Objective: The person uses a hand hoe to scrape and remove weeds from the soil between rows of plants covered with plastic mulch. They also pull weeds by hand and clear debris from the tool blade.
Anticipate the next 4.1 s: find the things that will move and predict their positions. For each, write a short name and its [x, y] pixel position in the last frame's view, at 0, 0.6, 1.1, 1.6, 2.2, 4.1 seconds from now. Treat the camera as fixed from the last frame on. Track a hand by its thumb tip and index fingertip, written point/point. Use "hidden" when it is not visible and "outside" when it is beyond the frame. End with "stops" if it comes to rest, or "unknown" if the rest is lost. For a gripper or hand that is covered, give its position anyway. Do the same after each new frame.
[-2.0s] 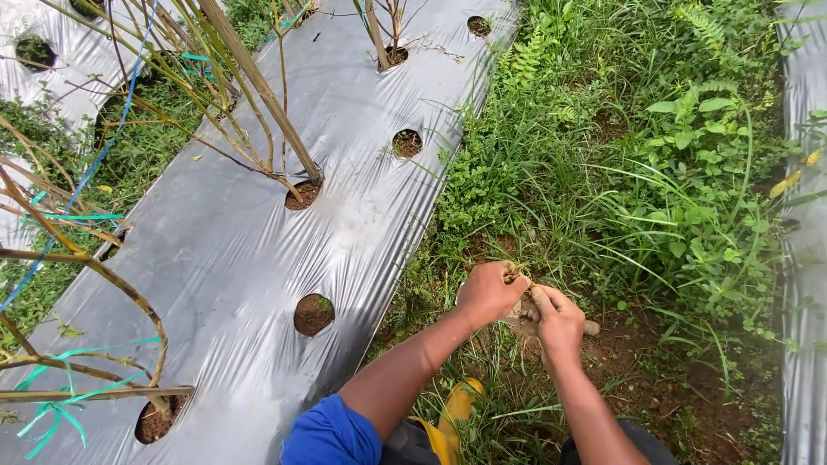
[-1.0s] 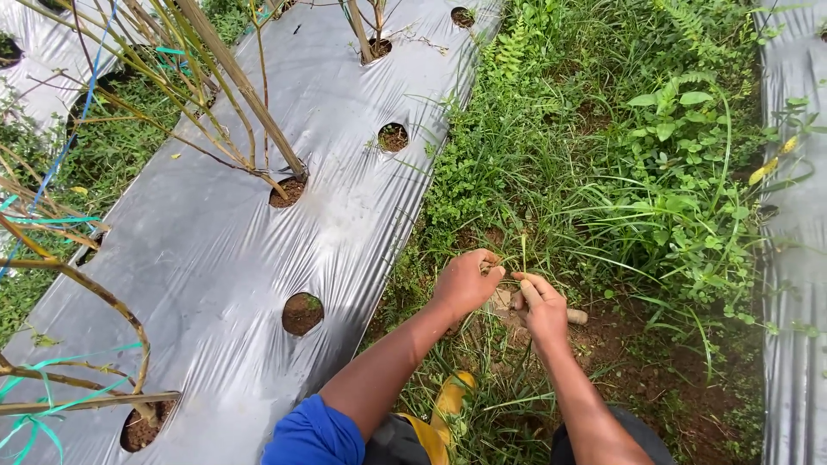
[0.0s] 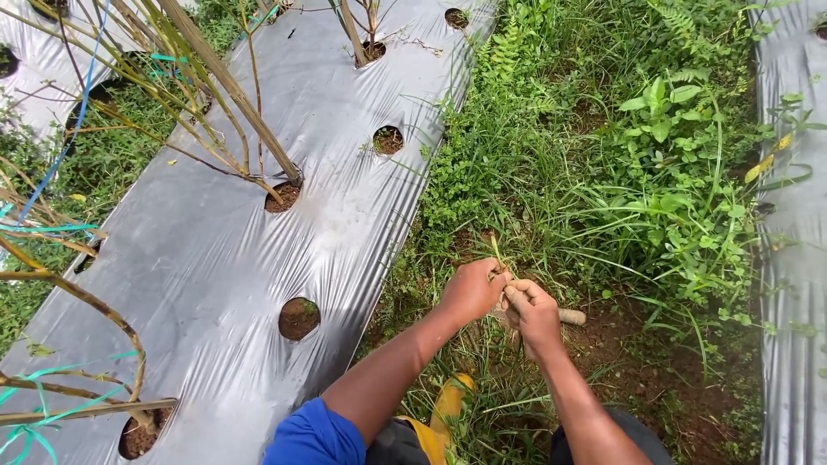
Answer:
uprooted grass weed: [504, 274] [492, 278] [467, 284] [481, 284] [485, 286] [485, 303]
left hand: [505, 280]/[500, 274] [499, 282]/[492, 276] [464, 273]/[455, 260] [483, 293]/[476, 280] [484, 297]/[480, 292] unknown
right hand: [511, 287]/[508, 288] [495, 297]/[492, 303] [492, 307]/[483, 310] [484, 301]/[482, 303] [486, 296]/[486, 304] [489, 316]/[488, 304]

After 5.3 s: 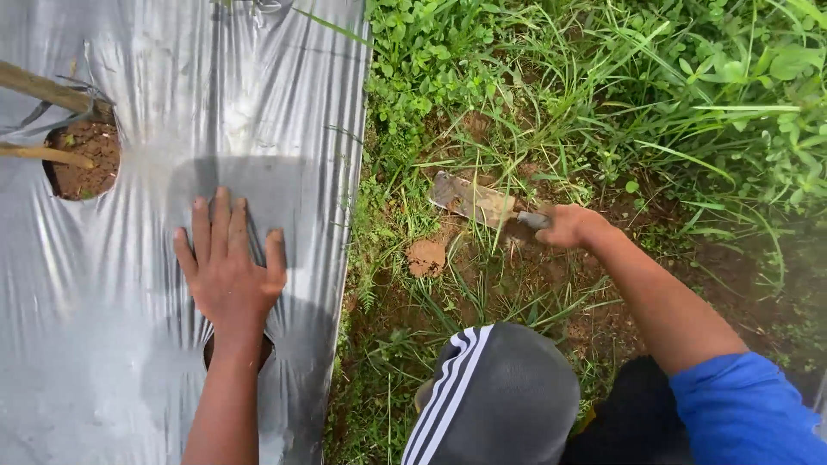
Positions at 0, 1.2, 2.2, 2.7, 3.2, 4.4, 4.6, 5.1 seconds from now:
hand hoe with wooden handle: [512, 213] [514, 160] [500, 162] [487, 192] [478, 209] [494, 170] [486, 221] [476, 190]
left hand: [277, 228]/[241, 203] [281, 231]/[251, 209] [272, 232]/[258, 214] [269, 234]/[259, 214] [270, 232]/[258, 216] [284, 219]/[265, 210] [326, 205]/[294, 184] [346, 200]/[327, 166]
right hand: [538, 242]/[544, 222] [523, 181]/[528, 183] [504, 192]/[509, 200] [500, 209]/[507, 211] [493, 222]/[493, 209] [517, 187]/[532, 203] [507, 229]/[522, 229] [500, 204]/[516, 211]

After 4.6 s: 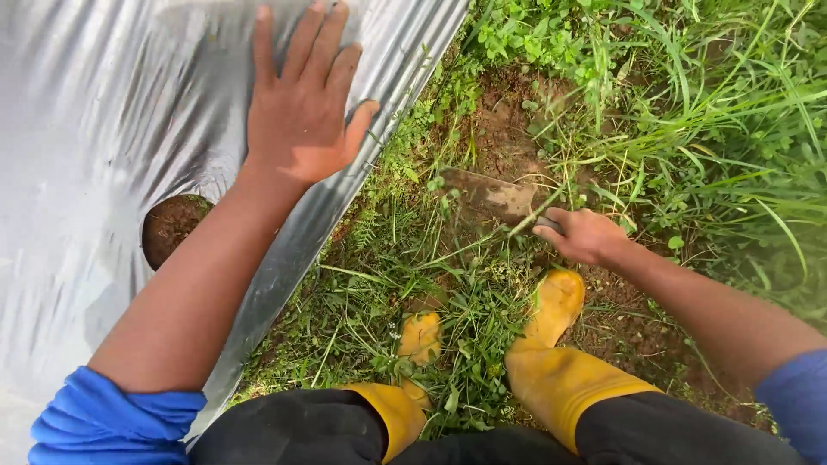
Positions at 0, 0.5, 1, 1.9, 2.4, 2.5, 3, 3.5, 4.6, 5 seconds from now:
hand hoe with wooden handle: [527, 208] [533, 170] [522, 179] [529, 160] [512, 193] [522, 177] [509, 194] [503, 188] [499, 206] [494, 227]
left hand: [378, 98]/[353, 50] [400, 106]/[399, 51] [381, 114]/[385, 105] [389, 117]/[382, 113] [386, 128]/[383, 144] [385, 128]/[383, 145] [386, 134]/[384, 133] [384, 145]/[381, 137] [393, 172]/[384, 168] [395, 205]/[394, 200]
right hand: [538, 226]/[552, 233] [544, 197]/[554, 212] [536, 202]/[546, 202] [530, 191]/[542, 181] [523, 214]/[528, 202] [527, 204]/[532, 208] [521, 213]/[532, 211] [522, 207]/[532, 218] [516, 218]/[532, 228] [513, 244]/[526, 247]

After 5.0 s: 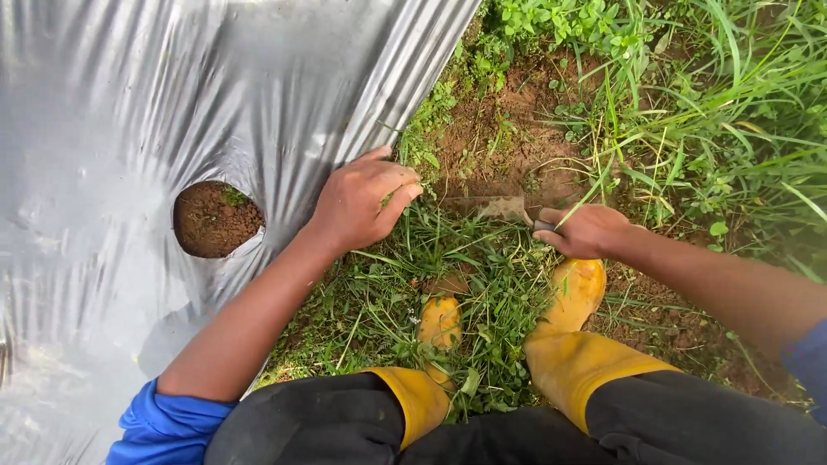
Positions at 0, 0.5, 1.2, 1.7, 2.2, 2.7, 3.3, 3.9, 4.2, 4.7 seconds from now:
hand hoe with wooden handle: [519, 213] [537, 168] [514, 150] [489, 119] [449, 120] [442, 127] [460, 124] [473, 118] [528, 83] [595, 29]
left hand: [416, 188]/[415, 184] [421, 226]/[414, 223] [448, 281]/[435, 275] [252, 82]/[276, 55] [257, 83]/[277, 60] [259, 87]/[283, 66] [258, 89]/[285, 64] [255, 89]/[287, 69] [257, 90]/[289, 69] [364, 130]/[362, 98]
right hand: [539, 229]/[553, 233] [558, 211]/[564, 195] [534, 173]/[541, 158] [528, 118]/[512, 109] [477, 121]/[484, 113] [478, 110]/[470, 120] [507, 109]/[495, 118] [510, 120]/[519, 126] [555, 95]/[557, 91] [604, 78]/[613, 79]

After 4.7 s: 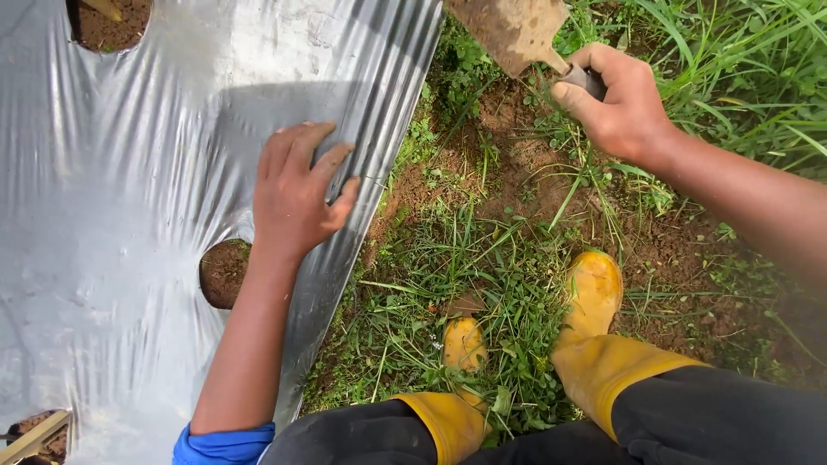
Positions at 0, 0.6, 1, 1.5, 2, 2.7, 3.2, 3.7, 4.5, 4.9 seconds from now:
hand hoe with wooden handle: [540, 49] [552, 62] [569, 54] [525, 80] [438, 76] [450, 84] [439, 92] [448, 87] [443, 94] [463, 126]
left hand: [351, 174]/[343, 148] [401, 179]/[391, 183] [404, 185]/[398, 186] [490, 289]/[482, 260] [301, 67]/[292, 36] [308, 61]/[302, 45] [306, 62]/[307, 48] [310, 60]/[308, 53] [309, 59]/[310, 55] [309, 64]/[311, 60]
right hand: [559, 89]/[568, 88] [565, 95]/[571, 106] [579, 84]/[586, 103] [536, 106]/[546, 127] [457, 96]/[460, 128] [454, 113]/[437, 137] [442, 123]/[431, 149] [452, 117]/[437, 142] [451, 124]/[443, 143] [463, 152]/[452, 170]

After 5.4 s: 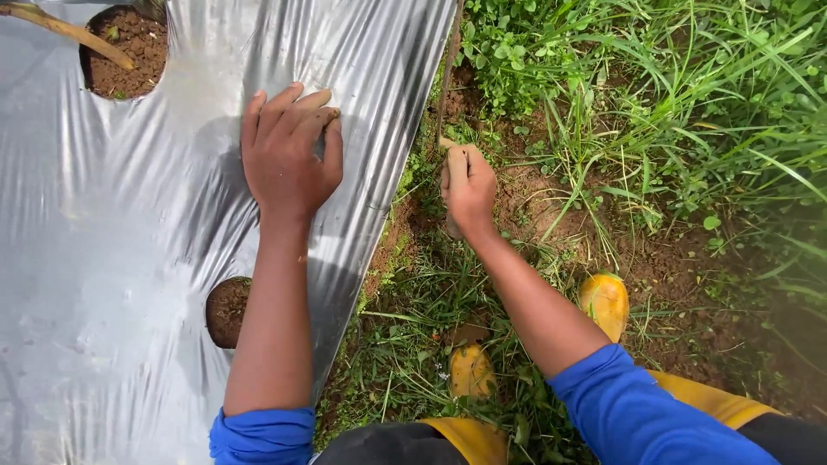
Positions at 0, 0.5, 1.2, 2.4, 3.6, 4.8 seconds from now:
hand hoe with wooden handle: [443, 123] [476, 128] [465, 155] [415, 210] [436, 197] [468, 186]
right hand: [456, 154]/[446, 173] [477, 147]/[462, 171] [474, 184]/[461, 207] [416, 238]/[397, 254] [439, 221]/[424, 238] [473, 204]/[468, 221]

